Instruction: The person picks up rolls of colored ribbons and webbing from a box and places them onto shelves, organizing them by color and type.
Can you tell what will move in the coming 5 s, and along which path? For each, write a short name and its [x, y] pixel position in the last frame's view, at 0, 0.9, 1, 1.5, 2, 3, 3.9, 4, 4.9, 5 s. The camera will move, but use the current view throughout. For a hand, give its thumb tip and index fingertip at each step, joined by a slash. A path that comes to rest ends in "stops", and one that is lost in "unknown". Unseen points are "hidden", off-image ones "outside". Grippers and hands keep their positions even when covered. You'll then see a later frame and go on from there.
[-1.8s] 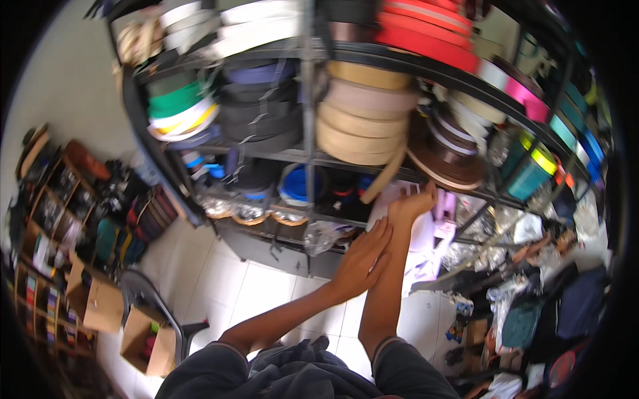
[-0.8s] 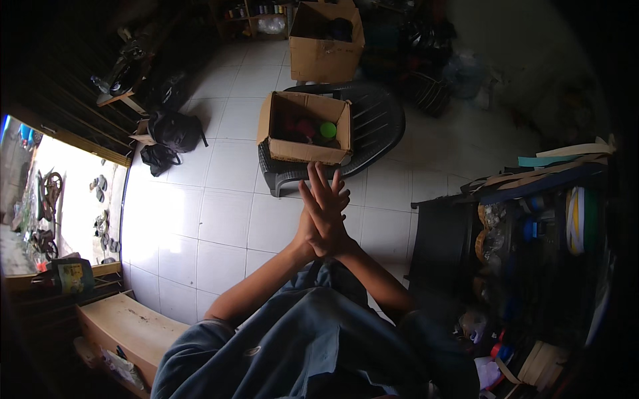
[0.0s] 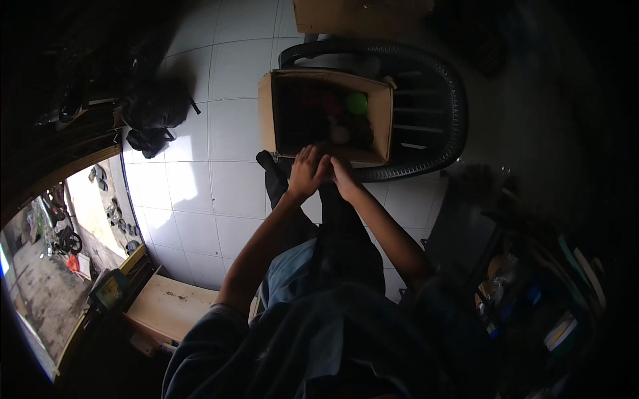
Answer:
small white webbing roll: [339, 134] [341, 131] [337, 127] [364, 152] [399, 207] [378, 370] [413, 386] [418, 387] outside outside
navy webbing roll: hidden hidden [307, 131] [301, 129] [222, 149] [357, 349] [398, 378] [404, 379] [432, 391] [429, 393]
left hand: [326, 160]/[324, 143] [316, 135]/[318, 118] [314, 134]/[312, 117] [298, 141]/[292, 126] [205, 154]/[214, 128] [374, 354]/[376, 345] [412, 380]/[410, 376] [418, 381]/[415, 377] [443, 394]/[438, 392] [439, 396]/[434, 393]
right hand: [328, 153]/[322, 152] [341, 145]/[341, 138] [341, 138]/[343, 133] [378, 155]/[368, 146] [394, 203]/[400, 183] [383, 357]/[389, 349] [401, 379]/[409, 366] [406, 381]/[414, 367] [426, 397]/[430, 388] outside/[426, 397]

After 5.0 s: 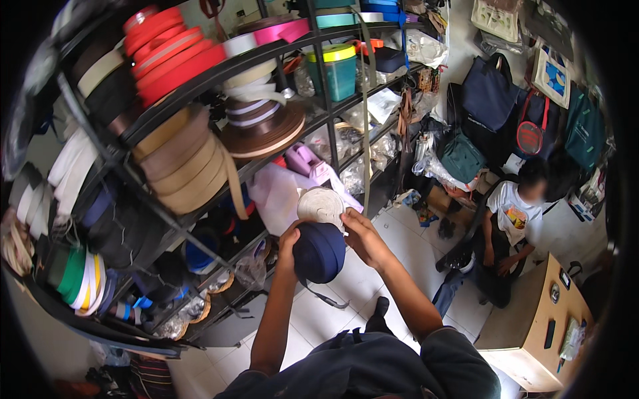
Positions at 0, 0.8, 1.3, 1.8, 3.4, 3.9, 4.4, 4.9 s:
small white webbing roll: [321, 207] [431, 82] [412, 27] outside outside outside outside outside
navy webbing roll: [318, 252] [402, 102] [401, 43] [405, 63] [420, 7] [419, 6] outside outside
left hand: [296, 230]/[313, 222] [372, 97]/[379, 101] [376, 48]/[376, 45] [385, 66]/[378, 65] outside outside outside outside
right hand: [345, 214]/[335, 216] [435, 92]/[436, 85] [419, 30]/[418, 26] outside [410, 12]/[415, 3] [408, 14]/[412, 3] outside outside

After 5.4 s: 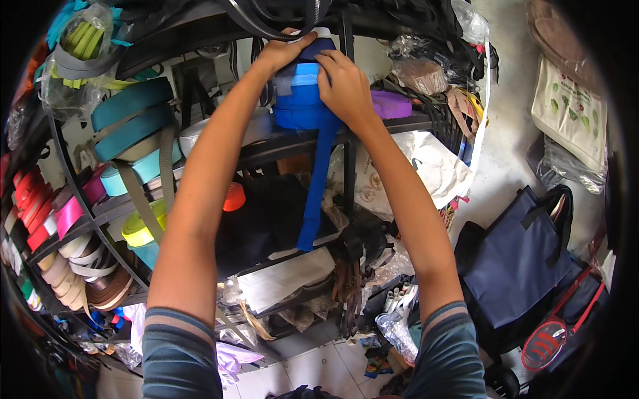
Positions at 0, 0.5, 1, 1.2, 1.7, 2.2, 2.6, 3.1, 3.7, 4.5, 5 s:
small white webbing roll: [313, 33] [279, 45] hidden hidden hidden hidden hidden hidden hidden hidden hidden
navy webbing roll: [316, 49] [280, 61] hidden hidden hidden hidden hidden hidden hidden hidden hidden
left hand: [320, 34]/[300, 29] [248, 245]/[250, 192] outside unknown
right hand: [323, 70]/[320, 58] [336, 227]/[334, 205] [217, 370]/[212, 354] outside/[157, 393] unknown

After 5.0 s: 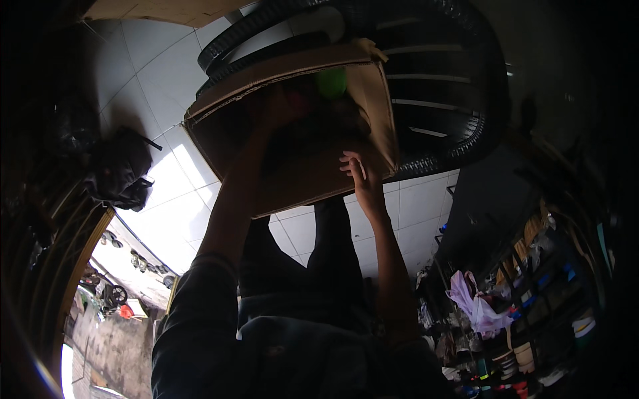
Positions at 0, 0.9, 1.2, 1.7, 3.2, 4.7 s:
bright green webbing roll: [332, 82] [319, 85] [312, 91] [313, 90] [353, 390] [420, 348]
magenta webbing roll: [296, 102] [292, 221] [290, 249] [272, 258] outside [407, 371]
dark brown webbing roll: hidden [278, 189] [277, 217] [255, 218] [325, 398] [405, 365]
left hand: [305, 108]/[284, 81] [299, 242]/[262, 204] [299, 272]/[261, 235] [279, 281]/[244, 248] outside/[337, 397] [408, 374]/[423, 352]
right hand: [351, 157]/[344, 151] [319, 88]/[321, 65] [315, 91]/[320, 64] [316, 107]/[321, 81] [345, 391]/[357, 388] [415, 356]/[420, 343]

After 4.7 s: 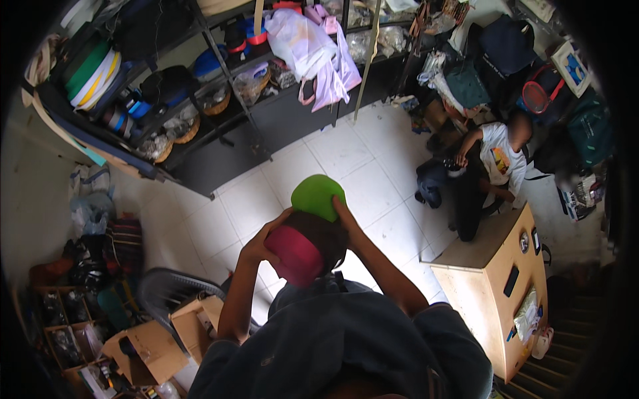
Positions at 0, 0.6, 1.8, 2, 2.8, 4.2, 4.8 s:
bright green webbing roll: [318, 198] [349, 138] [435, 3] outside outside hidden hidden
magenta webbing roll: [294, 254] [311, 165] [382, 48] [374, 39] [375, 30] [423, 39] [412, 40]
dark brown webbing roll: [321, 234] [340, 160] [396, 40] [388, 31] [381, 22] [424, 36] [417, 39]
left hand: [278, 266]/[298, 210] [296, 166]/[326, 141] [374, 44]/[374, 41] [367, 36]/[367, 32] [370, 28]/[364, 25] [421, 34]/[408, 28] [412, 34]/[394, 31]
right hand: [332, 197]/[324, 191] [349, 141]/[356, 135] [442, 6]/[444, 3] outside outside [416, 30]/[410, 32] [423, 41]/[418, 45]

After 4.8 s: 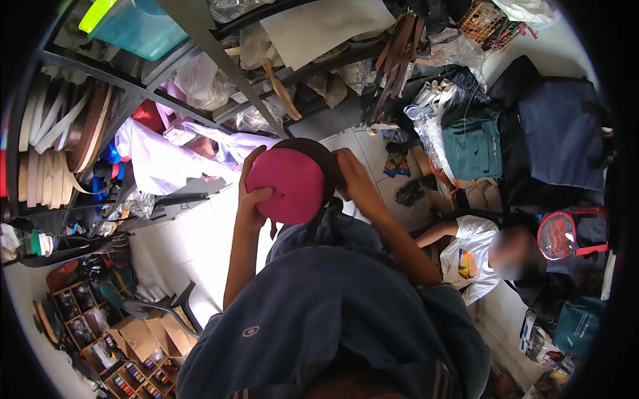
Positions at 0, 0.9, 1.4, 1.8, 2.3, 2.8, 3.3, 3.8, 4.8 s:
magenta webbing roll: [286, 186] [299, 156] [307, 167] [306, 162] [244, 176] [244, 175] [225, 183] [237, 177] [250, 172]
dark brown webbing roll: [318, 160] [311, 114] [318, 113] [327, 106] [377, 76] hidden hidden hidden hidden
left hand: [269, 193]/[264, 148] [276, 163]/[263, 138] [265, 183]/[259, 153] [288, 178]/[263, 148] [215, 182]/[208, 158] [215, 179]/[210, 156] [202, 192]/[194, 170] [212, 181]/[208, 160] [226, 171]/[225, 152]
right hand: [340, 154]/[330, 158] [342, 139]/[336, 117] [350, 145]/[363, 122] [361, 135]/[368, 117] [414, 86]/[427, 61] unknown

